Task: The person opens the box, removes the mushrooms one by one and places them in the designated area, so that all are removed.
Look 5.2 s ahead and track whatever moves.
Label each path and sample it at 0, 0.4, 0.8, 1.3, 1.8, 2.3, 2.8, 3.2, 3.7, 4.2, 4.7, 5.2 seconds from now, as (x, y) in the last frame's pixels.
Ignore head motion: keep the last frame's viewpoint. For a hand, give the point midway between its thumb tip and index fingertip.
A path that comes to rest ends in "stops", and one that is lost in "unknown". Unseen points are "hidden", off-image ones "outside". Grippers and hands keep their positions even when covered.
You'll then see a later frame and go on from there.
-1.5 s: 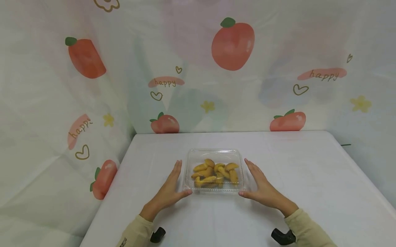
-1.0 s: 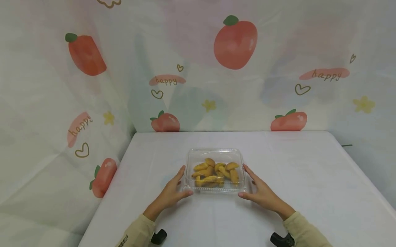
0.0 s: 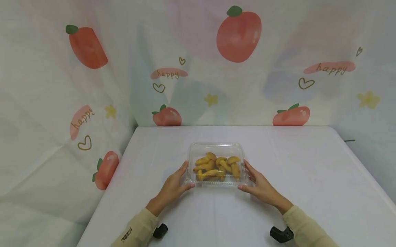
left hand: (198, 173) (198, 173) (198, 173) (198, 173) (199, 174) (198, 173) (198, 173) (197, 173) (198, 173) (197, 174) (197, 172) (195, 164)
right hand: (247, 172) (248, 172) (248, 172) (249, 172) (248, 173) (247, 173) (248, 173) (248, 173) (248, 172) (249, 172) (250, 172) (253, 166)

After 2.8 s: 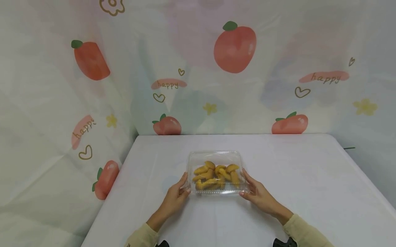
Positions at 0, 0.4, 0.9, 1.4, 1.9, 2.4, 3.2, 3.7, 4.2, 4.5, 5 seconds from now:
clear plastic clamshell box: (217, 174) (216, 173) (216, 174) (216, 173) (216, 173) (217, 173) (216, 172) (217, 169) (216, 166) stops
left hand: (197, 180) (196, 181) (197, 181) (197, 181) (196, 180) (194, 171) (193, 158) (193, 148) (195, 144) (196, 142) (199, 143)
right hand: (247, 180) (247, 180) (247, 180) (248, 179) (249, 179) (251, 173) (253, 159) (251, 147) (249, 143) (248, 139) (247, 139)

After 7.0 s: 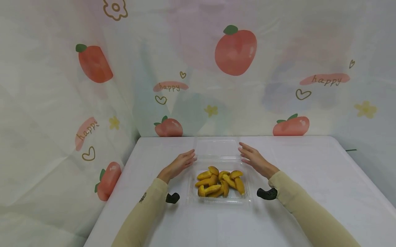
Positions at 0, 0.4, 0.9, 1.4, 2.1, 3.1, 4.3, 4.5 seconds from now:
left hand: (202, 151) (198, 152) (195, 158) (200, 175) (199, 181) unknown
right hand: (246, 145) (249, 145) (249, 148) (248, 155) (241, 166) (223, 180) (221, 184) (222, 180)

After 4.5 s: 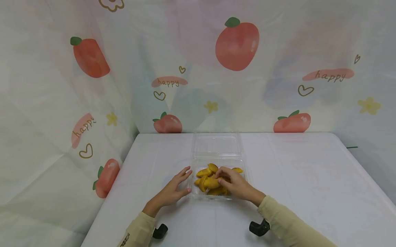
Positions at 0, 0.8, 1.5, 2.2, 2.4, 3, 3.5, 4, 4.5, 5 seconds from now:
yellow mushroom: (210, 183) (219, 171) (232, 163) (252, 159) (256, 158) (266, 157) (262, 160) (257, 163) stops
right hand: (223, 178) (226, 167) (241, 161) (261, 153) (264, 154) (273, 154) (269, 157) (264, 161) (265, 161) (269, 157)

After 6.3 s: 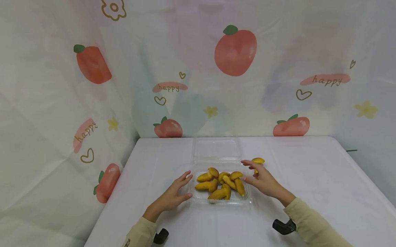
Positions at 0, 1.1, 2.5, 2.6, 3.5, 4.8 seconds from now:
brownish-yellow mushroom: (238, 183) (237, 182) (245, 170) (247, 169) (257, 167) (274, 166)
right hand: (249, 169) (241, 178) (250, 163) (251, 162) (261, 162) (279, 162)

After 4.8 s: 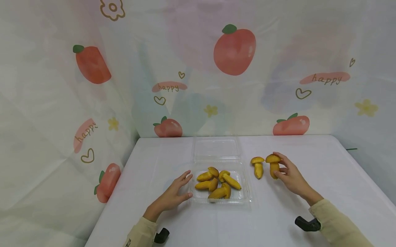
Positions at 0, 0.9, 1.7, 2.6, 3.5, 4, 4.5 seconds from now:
right hand: (279, 161) (281, 163) (278, 163) (280, 164) (280, 159) (270, 159) (259, 163)

